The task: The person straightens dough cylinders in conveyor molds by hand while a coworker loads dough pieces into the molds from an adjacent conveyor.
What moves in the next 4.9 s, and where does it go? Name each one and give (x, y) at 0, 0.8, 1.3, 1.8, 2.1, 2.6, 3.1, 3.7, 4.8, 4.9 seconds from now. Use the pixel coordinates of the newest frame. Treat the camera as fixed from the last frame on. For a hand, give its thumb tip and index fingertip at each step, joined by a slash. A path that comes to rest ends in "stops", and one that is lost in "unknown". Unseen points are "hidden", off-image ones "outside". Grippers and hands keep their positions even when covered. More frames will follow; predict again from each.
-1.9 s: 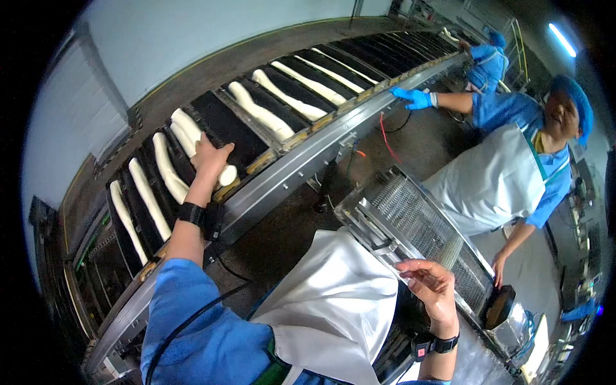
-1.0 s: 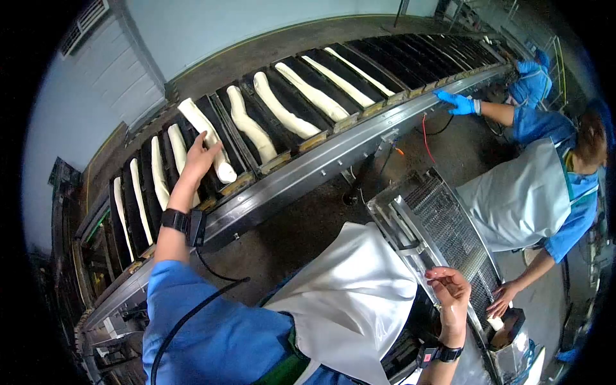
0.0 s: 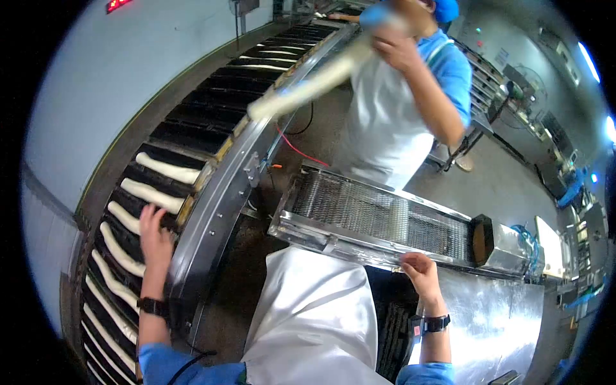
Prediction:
white dough log: hidden hidden (467, 238) (464, 237) (449, 239) (424, 170) (172, 164) stops
left hand: (159, 231)/(161, 209) (228, 212)/(231, 197) (229, 211)/(231, 197) (228, 212)/(231, 197) (227, 212)/(228, 197) (227, 212)/(229, 197) (227, 211)/(229, 198) (179, 226)/(178, 209) (159, 205)/(146, 199) (161, 202)/(147, 197)
right hand: (402, 266)/(401, 259) (443, 255)/(460, 253) (444, 248)/(462, 239) (446, 242)/(450, 226) (445, 244)/(450, 236) (448, 144)/(448, 130) (375, 240)/(368, 188) (441, 273)/(459, 268) (446, 257)/(462, 255) (447, 257)/(463, 256)

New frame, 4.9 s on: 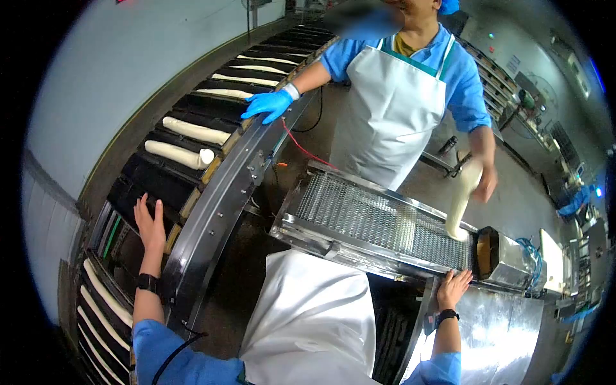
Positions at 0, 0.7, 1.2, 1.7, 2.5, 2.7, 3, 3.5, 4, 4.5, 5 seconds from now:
white dough log: hidden hidden (471, 257) (455, 253) (282, 229) (83, 268) (123, 240) (98, 252) (98, 254) (98, 252) (90, 265)
white dough log: hidden hidden hidden hidden hidden hidden hidden hidden (461, 262) (446, 245) (74, 237)
left hand: (158, 201)/(144, 194) (175, 198)/(162, 178) (167, 199)/(156, 182) (146, 217)/(136, 204) (135, 229)/(124, 218) (127, 233)/(112, 224) (132, 239)/(116, 234) (116, 268)/(108, 250) (120, 273)/(114, 258) (118, 257)/(116, 252) (116, 251)/(101, 245)
right hand: (451, 271)/(467, 270) (454, 267)/(469, 266) (460, 267)/(474, 263) (458, 260)/(461, 246) (427, 227)/(410, 149) (248, 321)/(213, 195) (382, 247)/(381, 221) (458, 261)/(472, 251) (468, 265)/(469, 258) (441, 254)/(443, 242) (170, 283)/(130, 230)

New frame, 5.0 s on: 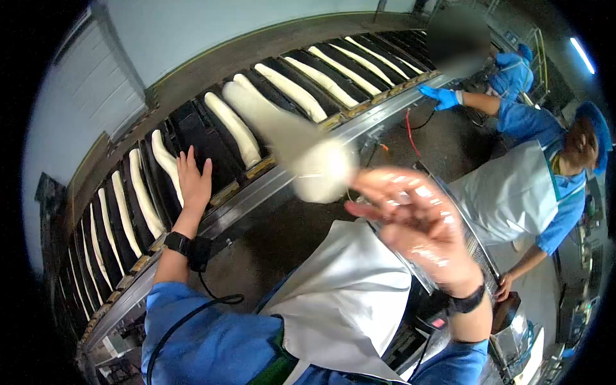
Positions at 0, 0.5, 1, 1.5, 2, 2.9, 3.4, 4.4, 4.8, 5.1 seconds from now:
white dough log: (289, 140) (215, 141) (190, 142) (231, 111) hidden hidden hidden hidden hidden hidden
white dough log: hidden hidden hidden hidden hidden hidden hidden (510, 269) (509, 262) (506, 255)
left hand: (208, 160)/(190, 147) (216, 167)/(200, 148) (187, 163)/(181, 152) (390, 121)/(403, 120) (403, 128)/(411, 120) (402, 121)/(407, 112) (398, 117)/(403, 110) (396, 119)/(401, 113) (397, 117)/(401, 112) (401, 116)/(405, 109)
right hand: (385, 235)/(375, 173) (425, 226)/(420, 207) (468, 210)/(464, 197) (483, 267)/(494, 261) (492, 289)/(501, 299) (489, 286)/(496, 300) (491, 281)/(497, 297) (494, 273)/(504, 282) (490, 259)/(504, 249) (483, 238)/(489, 231)

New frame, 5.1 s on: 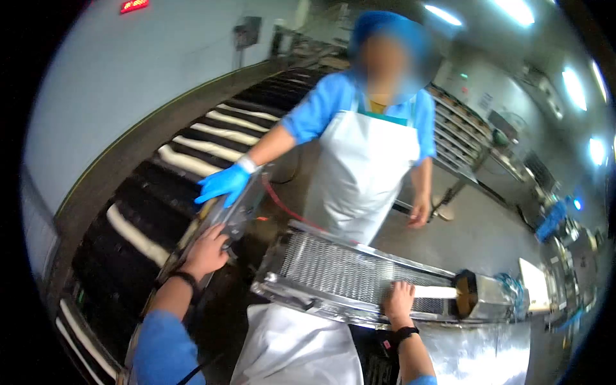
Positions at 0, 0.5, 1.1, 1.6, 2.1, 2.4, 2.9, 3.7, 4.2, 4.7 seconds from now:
white dough log: (428, 292) (407, 281) (150, 198) stops
white dough log: hidden hidden hidden hidden hidden hidden hidden (447, 302) (438, 300) (435, 298)
black mold tray: hidden (104, 260) (104, 260) (104, 260) (127, 234) (129, 239) (137, 234) (137, 224) (134, 225) (131, 228)
left hand: (222, 253)/(224, 239) (221, 250)/(223, 235) (219, 253)/(221, 239) (204, 271)/(204, 254) (133, 315)/(103, 305) (140, 313)/(102, 300) (143, 305)/(112, 294) (136, 301)/(115, 284) stops
right hand: (391, 296)/(395, 285) (397, 288)/(402, 276) (296, 273)/(304, 195) (361, 336)/(356, 320) (391, 322)/(390, 314) (414, 328)/(428, 318) (428, 317)/(444, 314) (430, 315)/(450, 310) (428, 313)/(445, 301) (408, 303)/(410, 294)

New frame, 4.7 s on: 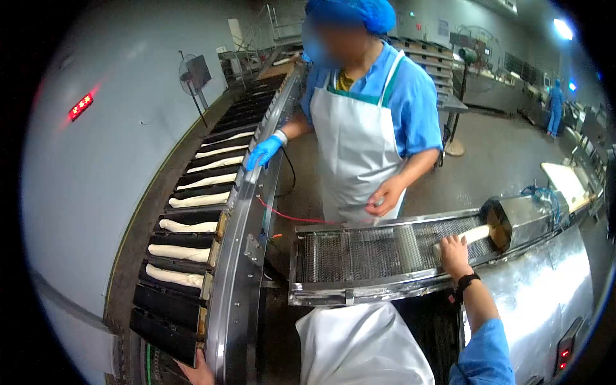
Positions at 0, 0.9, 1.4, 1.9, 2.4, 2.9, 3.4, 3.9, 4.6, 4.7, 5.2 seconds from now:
white dough log: (467, 237) (151, 333) (136, 328) (136, 328) (136, 328) (136, 328) (136, 328) hidden hidden hidden hidden
white dough log: hidden hidden (490, 222) (447, 222) (168, 203) (115, 362) (125, 370) hidden hidden hidden hidden
white dough log: hidden hidden hidden hidden hidden hidden hidden (432, 146) (432, 146) (432, 146) (433, 166)
black mold tray: (173, 291) (168, 307) (165, 315) (155, 327) (156, 330) (156, 330) (156, 330) hidden hidden hidden hidden
left hand: (197, 347)/(176, 346) (196, 362)/(168, 367) (187, 379)/(156, 376) (163, 344)/(136, 335) (122, 351)/(127, 364) (130, 366)/(127, 362) outside (111, 270)/(105, 260) (197, 121)/(205, 134) (202, 124)/(210, 138) (245, 211)/(244, 195)
right hand: (445, 252)/(443, 242) (270, 362)/(239, 287) (474, 240)/(475, 217) (478, 201)/(479, 194) (257, 185)/(206, 164) (291, 162)/(262, 151) (313, 187)/(301, 185) (305, 214)/(294, 206) (464, 126)/(459, 130) (463, 132)/(458, 136) (415, 199)/(419, 186)

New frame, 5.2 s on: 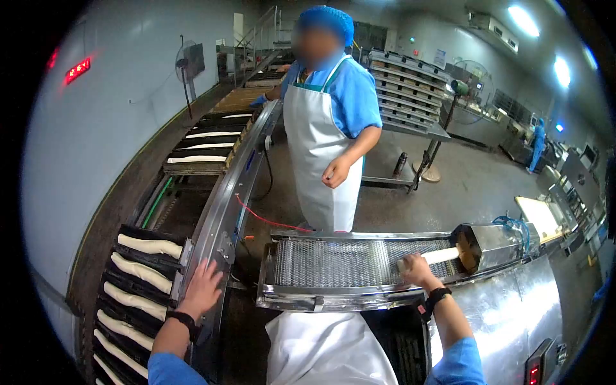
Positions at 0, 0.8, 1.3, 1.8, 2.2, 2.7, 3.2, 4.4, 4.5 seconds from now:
white dough log: (433, 257) (419, 273) (459, 293) (472, 281) (504, 324) (496, 328) (459, 299) (149, 197) (148, 214)
left hand: (221, 287)/(218, 268) (216, 288)/(214, 276) (215, 290)/(214, 279) (203, 285)/(205, 276) (204, 290)/(206, 281) (210, 291)/(209, 281) stops
right hand: (403, 270)/(407, 255) (432, 292)/(440, 280) (458, 326)/(468, 307) (471, 309)/(479, 294) (489, 349)/(493, 345) (475, 318)/(490, 307) (459, 327)/(469, 317) (265, 213)/(250, 155) (294, 254)/(279, 204)

